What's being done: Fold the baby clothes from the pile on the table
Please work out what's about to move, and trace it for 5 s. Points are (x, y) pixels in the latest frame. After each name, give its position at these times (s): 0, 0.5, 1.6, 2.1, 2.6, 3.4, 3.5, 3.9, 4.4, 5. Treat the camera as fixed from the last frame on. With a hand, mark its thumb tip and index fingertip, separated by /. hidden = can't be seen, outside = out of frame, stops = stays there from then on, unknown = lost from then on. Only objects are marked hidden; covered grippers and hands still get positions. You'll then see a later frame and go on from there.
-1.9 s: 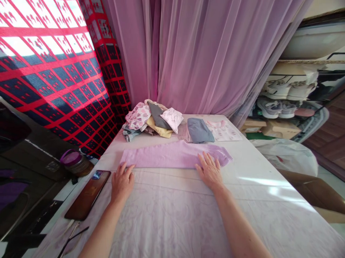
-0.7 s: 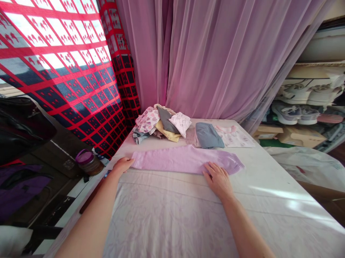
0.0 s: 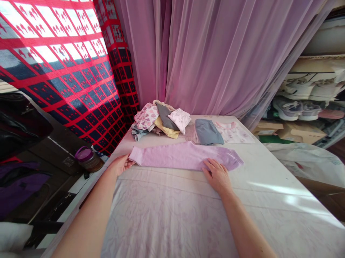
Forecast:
left hand: (131, 153)/(133, 157) (135, 156)/(135, 156) (135, 153)/(133, 157) (133, 157)/(132, 156) (134, 155)/(133, 155) (149, 158)/(146, 150) stops
right hand: (204, 168)/(203, 162) (233, 157)/(239, 152) (232, 155)/(236, 157) (235, 155)/(239, 158) (231, 154)/(236, 158) (203, 155)/(202, 148) (198, 155)/(196, 148) (193, 154)/(192, 148) (218, 151)/(217, 146) (219, 158)/(219, 162)

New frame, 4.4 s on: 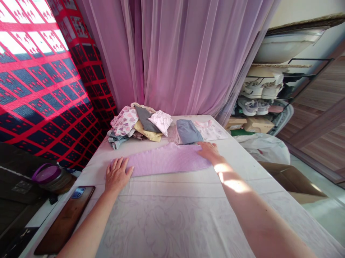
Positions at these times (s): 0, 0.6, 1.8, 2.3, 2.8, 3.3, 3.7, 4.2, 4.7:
right hand: (199, 150)/(198, 145) (201, 157)/(201, 160) (203, 145)/(202, 142) (216, 151)/(217, 148) (216, 153)/(213, 148) (205, 148)/(210, 147) (210, 150)/(211, 143) (187, 156)/(187, 149) (186, 158)/(186, 151)

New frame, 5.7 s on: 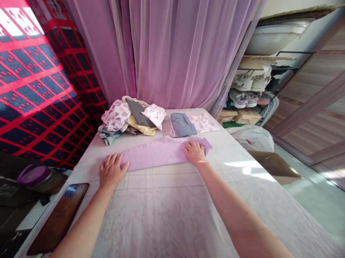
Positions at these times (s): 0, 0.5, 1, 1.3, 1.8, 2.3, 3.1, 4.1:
lilac ribbed baby pants: (163, 151) (162, 151) (162, 151) (162, 151) (162, 150) (162, 150) (154, 154) (153, 154)
left hand: (125, 163)/(122, 155) (125, 163)/(121, 155) (125, 163)/(121, 155) (125, 163)/(122, 155) (125, 163)/(122, 154) (125, 163)/(122, 155) (189, 143)/(192, 141) (186, 139)/(187, 140)
right hand: (184, 147)/(184, 144) (206, 145)/(208, 141) (204, 136)/(205, 130) (198, 128)/(197, 123) (209, 136)/(205, 136) (202, 146)/(213, 139) (196, 154)/(194, 150) (198, 156)/(197, 159)

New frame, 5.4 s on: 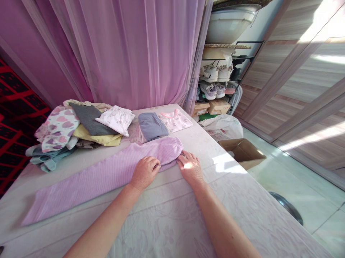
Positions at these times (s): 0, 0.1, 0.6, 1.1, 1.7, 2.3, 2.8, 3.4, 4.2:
lilac ribbed baby pants: (118, 171) (118, 170) (117, 171) (116, 171) (111, 174) (110, 175) (111, 174) (113, 174) (115, 174)
left hand: (159, 166)/(160, 167) (159, 166)/(160, 168) (157, 160)/(159, 157) (156, 159)/(153, 147) (150, 162)/(146, 151) (147, 159)/(146, 152) (145, 163)/(145, 154) stops
right hand: (180, 160)/(177, 158) (182, 158)/(178, 158) (175, 154)/(171, 150) (160, 157)/(162, 148) (157, 155)/(157, 148) (161, 155)/(163, 148) (149, 146)/(144, 146) (144, 147)/(145, 149) (145, 143)/(146, 142)

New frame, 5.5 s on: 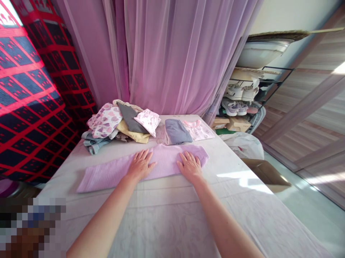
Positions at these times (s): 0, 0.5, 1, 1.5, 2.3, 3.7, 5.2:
lilac ribbed baby pants: (157, 162) (152, 164) (153, 163) (158, 162) (169, 160) (169, 158) (153, 163)
left hand: (154, 163)/(153, 153) (113, 171)/(115, 164) (90, 176)/(86, 172) unknown
right hand: (178, 161)/(180, 154) (182, 164)/(182, 156) (182, 164)/(182, 157) (186, 164)/(183, 160) (188, 164)/(183, 161) (158, 177)/(155, 165) (137, 177)/(142, 169)

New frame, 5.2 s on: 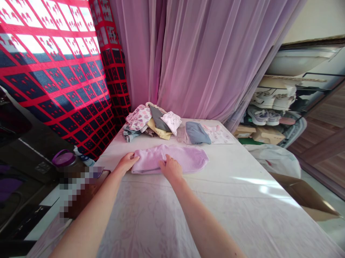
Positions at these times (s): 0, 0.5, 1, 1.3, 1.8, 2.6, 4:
left hand: (141, 156)/(138, 156) (141, 164)/(133, 150) (133, 171)/(132, 158) (133, 162)/(134, 152) (137, 156)/(139, 155) (135, 154)/(136, 155) (149, 162)/(146, 153)
right hand: (161, 162)/(165, 158) (149, 145)/(151, 148) (149, 153)/(152, 156) (160, 160)/(159, 162) (161, 160)/(159, 160) (161, 161)/(160, 158) (162, 162)/(163, 154)

